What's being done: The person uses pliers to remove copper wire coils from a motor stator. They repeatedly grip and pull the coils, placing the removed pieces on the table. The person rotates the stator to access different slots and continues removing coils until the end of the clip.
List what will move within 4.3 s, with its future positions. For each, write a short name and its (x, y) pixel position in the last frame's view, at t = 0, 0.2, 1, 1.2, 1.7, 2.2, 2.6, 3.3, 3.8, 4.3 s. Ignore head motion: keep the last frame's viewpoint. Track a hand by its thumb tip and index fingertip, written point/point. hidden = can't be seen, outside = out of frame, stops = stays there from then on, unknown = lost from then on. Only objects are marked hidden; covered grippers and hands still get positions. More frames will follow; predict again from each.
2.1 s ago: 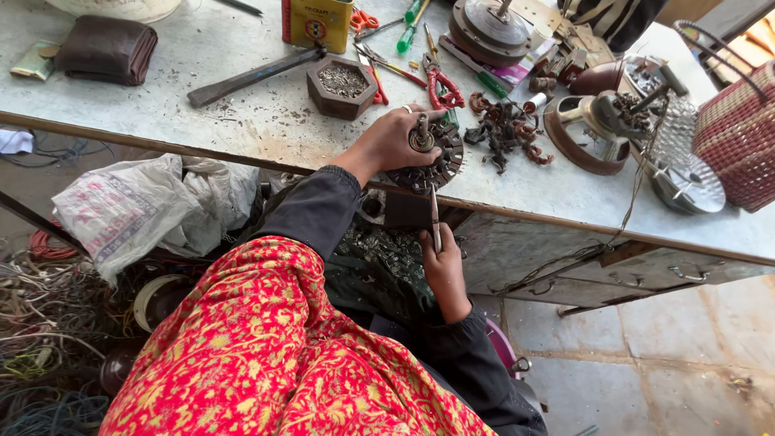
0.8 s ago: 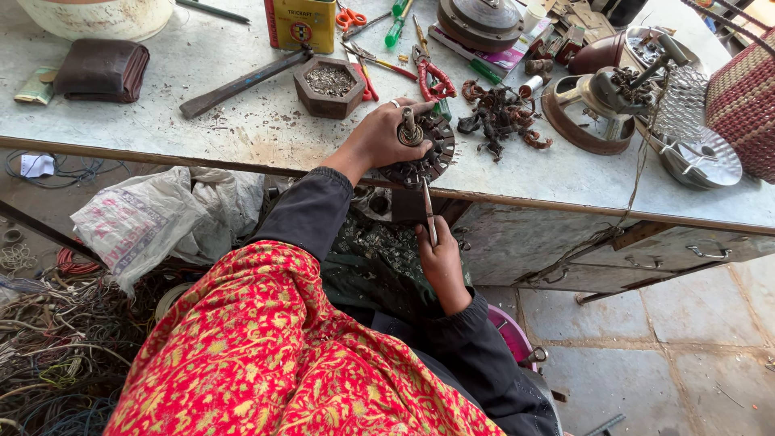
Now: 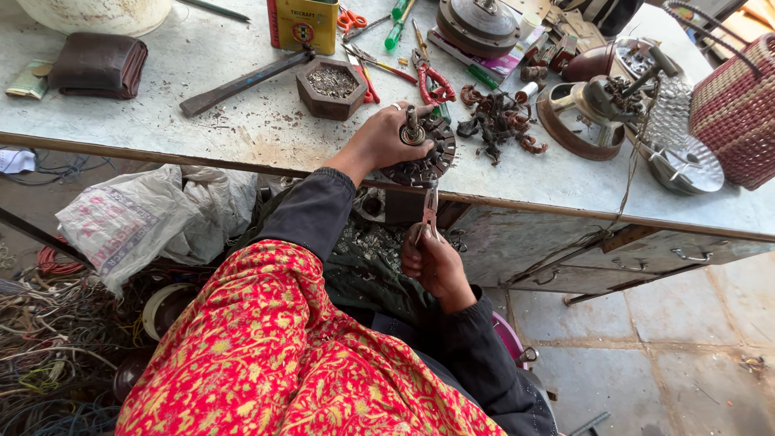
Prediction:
silver long-nose pliers: (430, 213) (433, 207) (438, 187) (436, 200) (475, 179) (487, 160) (487, 152) (462, 205) (471, 212) (458, 197)
small dark wire coil piece: hidden hidden (438, 138) (431, 172) (468, 142) (466, 129) (466, 129) hidden hidden hidden
left hand: (429, 149)/(431, 105) (432, 149)/(431, 111) (429, 130)/(413, 117) (430, 127)/(414, 117) (433, 131)/(406, 94) (427, 114)/(415, 93) (428, 122)/(416, 90) (427, 133)/(418, 94) (438, 136)/(427, 112) (443, 141)/(433, 125)
right hand: (426, 233)/(416, 242) (419, 222)/(416, 221) (427, 201)/(420, 206) (436, 208)/(445, 205) (482, 185)/(474, 182) (485, 168)/(477, 162) (497, 149)/(482, 176) (471, 216)/(462, 214) (481, 216)/(462, 213) (463, 207)/(458, 214)

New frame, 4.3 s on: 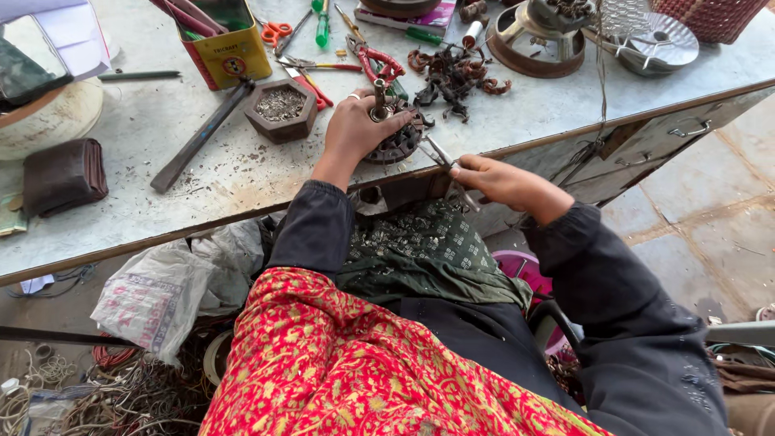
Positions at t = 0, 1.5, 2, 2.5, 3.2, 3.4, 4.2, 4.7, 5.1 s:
dark motor stator with shaft: (387, 130) (388, 137) (388, 135) (385, 135) (386, 136) (385, 132) (394, 123) (317, 81) (225, 114)
silver long-nose pliers: (446, 163) (437, 165) (439, 167) (421, 173) (530, 86) (504, 87) (509, 94) (523, 98) (519, 103)
left hand: (410, 118)/(394, 105) (403, 127)/(396, 110) (401, 125)/(392, 112) (393, 124)/(394, 107) (394, 122)/(394, 100) (406, 119)/(386, 99) (399, 121)/(389, 100) (276, 87)/(256, 73) (201, 110)/(177, 98)
right hand: (453, 172)/(452, 178) (436, 179)/(445, 177) (440, 189)/(446, 186) (417, 194)/(422, 209) (520, 91)/(507, 99) (485, 98)/(489, 107) (516, 100)/(520, 95) (533, 108)/(538, 93) (525, 108)/(530, 99)

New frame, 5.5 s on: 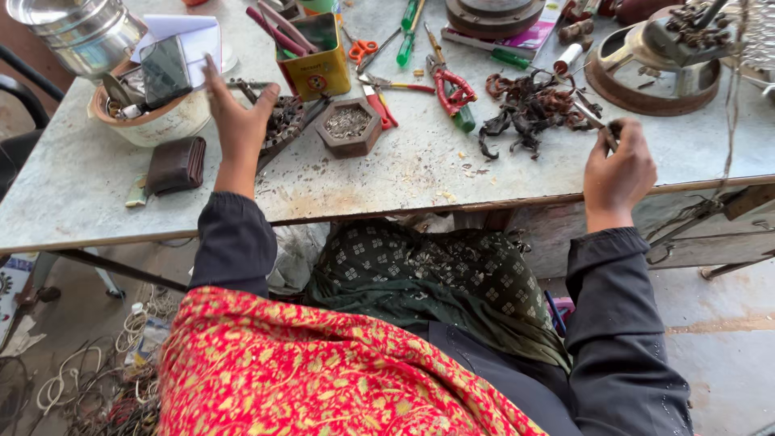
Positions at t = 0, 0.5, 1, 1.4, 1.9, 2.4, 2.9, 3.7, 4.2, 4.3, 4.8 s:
silver long-nose pliers: (599, 125) (602, 126) (601, 129) (600, 124) (607, 131) (606, 126) (609, 129) (611, 133) (566, 112) (574, 104) (463, 133)
stator with copper coils and pale rim: hidden hidden outside outside (283, 6) (306, 138) (329, 116) stops
left hand: (276, 89)/(207, 58) outside outside outside (277, 21)/(286, 19) (286, 150)/(293, 148) (308, 124)/(316, 124) (292, 135)/(291, 137) (279, 134)/(274, 128) (281, 139)/(275, 132) (274, 141)/(268, 133)
right hand: (605, 132)/(615, 130) (604, 131)/(616, 123) (600, 134)/(614, 125) (599, 132)/(612, 120) (605, 136)/(620, 126) (606, 132)/(619, 125) (609, 132)/(622, 125) (604, 139)/(624, 133) (570, 127)/(565, 90) (571, 109)/(572, 102) (497, 147)/(466, 133)

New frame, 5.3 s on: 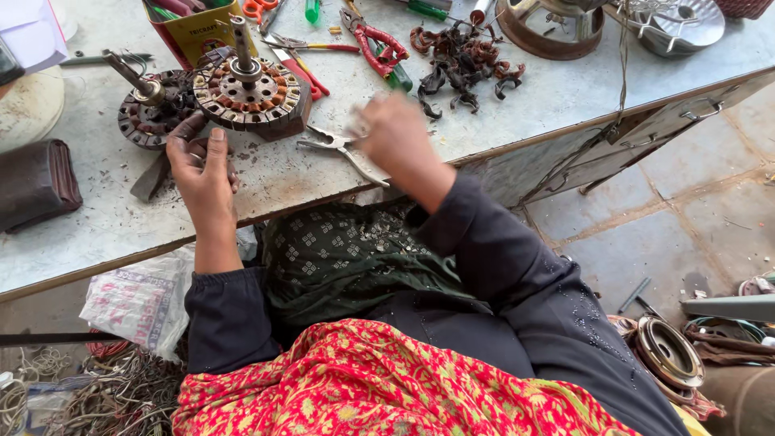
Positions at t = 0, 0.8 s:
pile of burnt copper coil scraps: (465, 63) (481, 54)
right hand: (350, 135)/(358, 115) (441, 85)/(445, 77)

